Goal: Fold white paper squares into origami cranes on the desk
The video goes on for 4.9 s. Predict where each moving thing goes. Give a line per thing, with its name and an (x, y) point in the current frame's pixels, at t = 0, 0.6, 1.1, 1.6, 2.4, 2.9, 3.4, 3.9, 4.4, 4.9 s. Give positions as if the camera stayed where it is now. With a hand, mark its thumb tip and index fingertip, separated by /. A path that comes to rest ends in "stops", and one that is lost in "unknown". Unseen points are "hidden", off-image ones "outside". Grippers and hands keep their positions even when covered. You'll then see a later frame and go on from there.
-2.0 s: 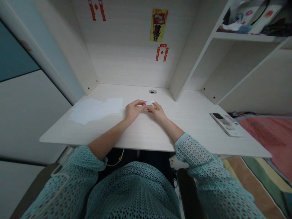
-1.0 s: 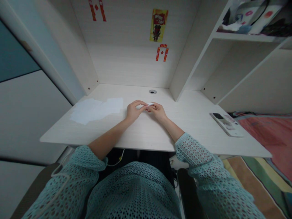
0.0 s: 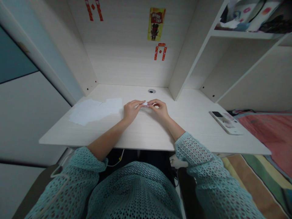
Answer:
left hand: (144, 105)/(146, 102) (145, 105)/(146, 103) (144, 105)/(146, 103) (146, 110)/(145, 109) (148, 110)/(146, 111) (147, 107)/(146, 108) (147, 105)/(145, 105) (145, 103)/(144, 103) (148, 108)/(146, 108) (147, 106)/(145, 108)

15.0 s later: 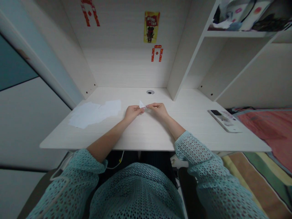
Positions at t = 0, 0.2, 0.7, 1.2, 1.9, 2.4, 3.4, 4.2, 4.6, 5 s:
left hand: (146, 108)/(143, 111) (146, 109)/(144, 111) (145, 107)/(143, 110) (146, 108)/(144, 109) (143, 105)/(143, 106) (141, 104)/(142, 104) (142, 105)/(142, 104) stops
right hand: (147, 106)/(147, 107) (147, 105)/(147, 107) (148, 105)/(147, 107) (145, 107)/(143, 108) (142, 112)/(143, 112) (143, 110)/(144, 111) (144, 109)/(145, 110) stops

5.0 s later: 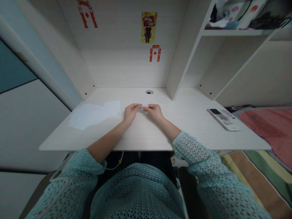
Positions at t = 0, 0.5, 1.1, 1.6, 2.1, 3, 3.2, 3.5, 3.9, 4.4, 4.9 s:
left hand: (141, 106)/(141, 106) (143, 107)/(143, 107) (144, 107)/(143, 109) (142, 107)/(142, 109) (144, 107)/(145, 107) (143, 107)/(143, 112) (143, 107)/(143, 111) (143, 107)/(143, 113) (143, 105)/(142, 111) (141, 103)/(141, 109) (140, 102)/(139, 110)
right hand: (143, 107)/(144, 110) (147, 104)/(146, 106) (148, 101)/(146, 107) (147, 105)/(145, 106) (146, 106)/(145, 107) (144, 107)/(144, 110) (144, 106)/(144, 112) (143, 108)/(143, 111) (145, 104)/(147, 111) (147, 102)/(147, 109) (147, 103)/(147, 110)

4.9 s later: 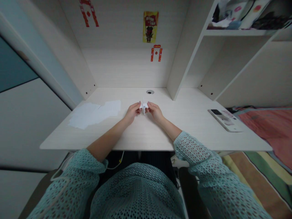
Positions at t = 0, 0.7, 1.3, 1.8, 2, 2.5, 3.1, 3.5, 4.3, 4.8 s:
left hand: (141, 102)/(140, 109) (143, 107)/(142, 111) (143, 106)/(144, 109) (143, 106)/(144, 108) (142, 105)/(144, 109) (147, 111)/(146, 105) (145, 109)/(143, 106) (146, 109)/(143, 107) (145, 110)/(143, 108) (141, 106)/(139, 105)
right hand: (148, 103)/(148, 110) (145, 106)/(146, 111) (147, 104)/(147, 110) (147, 103)/(147, 110) (149, 102)/(148, 109) (147, 105)/(147, 111) (148, 108)/(144, 103) (149, 106)/(146, 106) (149, 108)/(147, 113) (145, 106)/(141, 112)

